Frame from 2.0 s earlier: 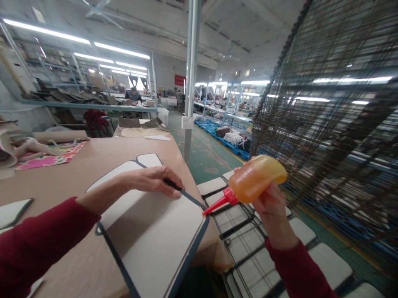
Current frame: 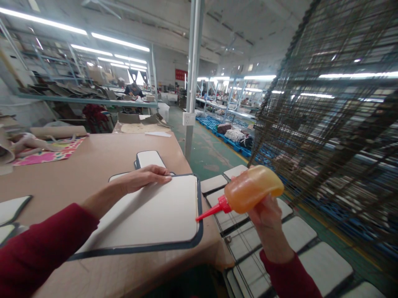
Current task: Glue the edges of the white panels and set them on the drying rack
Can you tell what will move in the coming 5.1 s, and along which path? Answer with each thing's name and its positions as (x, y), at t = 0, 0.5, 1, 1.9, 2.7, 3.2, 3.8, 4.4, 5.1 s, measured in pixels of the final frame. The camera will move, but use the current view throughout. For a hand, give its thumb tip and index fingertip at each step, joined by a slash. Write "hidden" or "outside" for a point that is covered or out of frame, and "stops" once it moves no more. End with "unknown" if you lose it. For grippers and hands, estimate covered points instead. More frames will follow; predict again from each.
amber glue bottle with red nozzle: (250, 190) (253, 191) (260, 188) (254, 175) (251, 175) (248, 178) (244, 181) (244, 183) (250, 186)
white panel with dark trim: (149, 214) (147, 211) (157, 212) (167, 213) (166, 212) (165, 212) (161, 213) (164, 207) (172, 204)
left hand: (173, 180)/(167, 185) (168, 178)/(163, 181) (169, 176)/(162, 178) (168, 179)/(164, 184) (168, 178)/(164, 184) (167, 178)/(164, 183) (167, 175)/(164, 179) (172, 168)/(167, 172) (179, 162)/(179, 164)
right hand: (267, 190)/(255, 170) (268, 193)/(259, 173) (271, 193)/(272, 176) (264, 176)/(267, 168) (262, 176)/(263, 168) (259, 178)/(257, 172) (256, 182)/(255, 172) (257, 185)/(254, 173) (264, 189)/(258, 172)

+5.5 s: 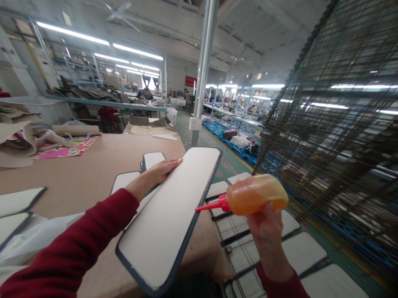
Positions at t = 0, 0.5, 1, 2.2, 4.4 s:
amber glue bottle with red nozzle: (254, 195) (250, 197) (246, 199) (243, 204) (216, 214)
white panel with dark trim: (178, 204) (178, 198) (176, 194) (168, 183) (171, 171)
left hand: (184, 163)/(187, 164) (182, 160)/(187, 160) (179, 159)/(184, 160) (158, 157)/(163, 156) (150, 158)/(151, 158)
right hand: (268, 200)/(262, 180) (263, 201)/(258, 182) (259, 202)/(254, 181) (253, 208)/(253, 189) (229, 215)/(233, 200)

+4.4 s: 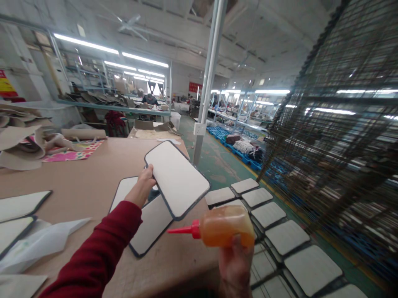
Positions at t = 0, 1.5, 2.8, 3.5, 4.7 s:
amber glue bottle with red nozzle: (224, 228) (285, 183) (270, 188) (262, 198) (249, 196)
white panel with dark trim: (176, 178) (168, 208) (175, 212) (172, 211) (177, 198)
left hand: (155, 165)/(156, 164) (174, 182)/(172, 184) (179, 179)/(174, 183) (170, 170)/(170, 172) (157, 171)/(162, 169)
right hand: (238, 230)/(241, 211) (304, 192)/(303, 167) (283, 189)/(285, 175) (278, 198)/(268, 190) (261, 193)/(255, 187)

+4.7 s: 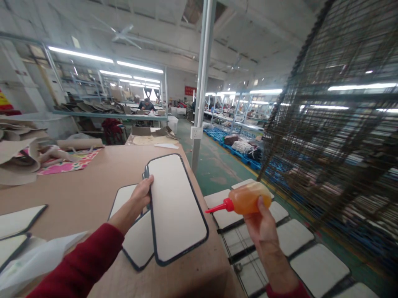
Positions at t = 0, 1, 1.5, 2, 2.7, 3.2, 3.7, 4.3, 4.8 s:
amber glue bottle with red nozzle: (248, 199) (245, 190) (245, 198) (246, 197) (254, 176) (249, 184) (243, 200) (240, 217) (254, 218)
white panel with dark trim: (176, 204) (174, 227) (174, 226) (174, 226) (178, 220) (176, 220) (173, 226) (172, 217) (168, 189)
left hand: (154, 178)/(159, 175) (173, 181)/(175, 180) (173, 180)/(176, 181) (172, 179)/(175, 181) (177, 182)/(177, 183) (177, 182)/(179, 183) (173, 179)/(174, 181) (168, 177)/(171, 178) (141, 177)/(146, 171)
right hand: (259, 196)/(253, 190) (254, 190)/(254, 179) (255, 199)/(252, 189) (258, 197)/(252, 187) (265, 175)/(263, 170) (258, 184)/(257, 179) (253, 201)/(249, 186) (250, 218)/(247, 200) (268, 218)/(256, 209)

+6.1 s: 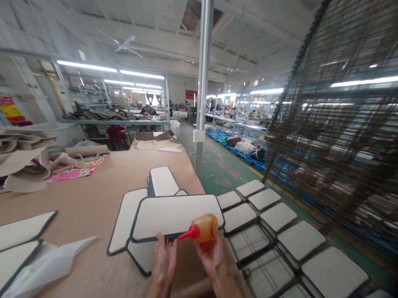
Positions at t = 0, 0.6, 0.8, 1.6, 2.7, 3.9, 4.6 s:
amber glue bottle with red nozzle: (203, 229) (198, 224) (197, 226) (273, 193) (276, 206) (279, 209) (279, 206)
white panel with dark trim: (177, 217) (182, 211) (182, 211) (163, 237) (164, 246) (161, 240) (174, 236)
left hand: (161, 233)/(164, 221) (163, 205)/(159, 195) (182, 193)/(182, 184) (178, 208)/(188, 207) (179, 214)/(189, 216) (174, 208)/(184, 208) (179, 209)/(186, 206)
right hand: (213, 223)/(207, 219) (206, 215)/(201, 214) (206, 218)/(200, 217) (288, 195)/(278, 182) (294, 210)/(282, 182) (295, 216)/(289, 189) (291, 209)/(293, 200)

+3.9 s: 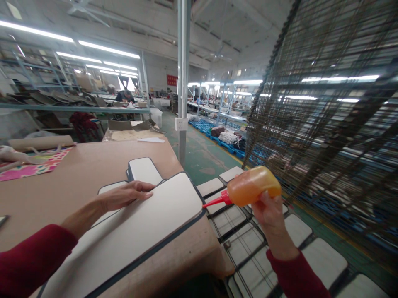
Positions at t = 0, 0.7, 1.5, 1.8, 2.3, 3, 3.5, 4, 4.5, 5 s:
amber glue bottle with red nozzle: (251, 186) (251, 184) (245, 185) (243, 186) (239, 188) (237, 191) (234, 196) (230, 203) (222, 209) (225, 165)
white panel with dark trim: (142, 228) (156, 223) (159, 221) (162, 218) (167, 214) (172, 208) (173, 203) (172, 198) (169, 194) (176, 205)
left hand: (155, 196)/(166, 195) (160, 196)/(168, 193) (164, 194)/(170, 192) (167, 192)/(172, 190) (170, 186)/(173, 185) (175, 176)/(177, 176) (177, 170)/(177, 172) (174, 168)/(176, 169) (170, 166)/(170, 167) (174, 173)/(174, 172)
right hand: (262, 190)/(260, 169) (260, 185)/(262, 178) (253, 186)/(254, 177) (251, 187)/(251, 177) (248, 188)/(247, 179) (246, 193)/(245, 180) (242, 198)/(243, 182) (238, 204)/(239, 184) (231, 211)/(232, 189) (231, 163)/(238, 156)

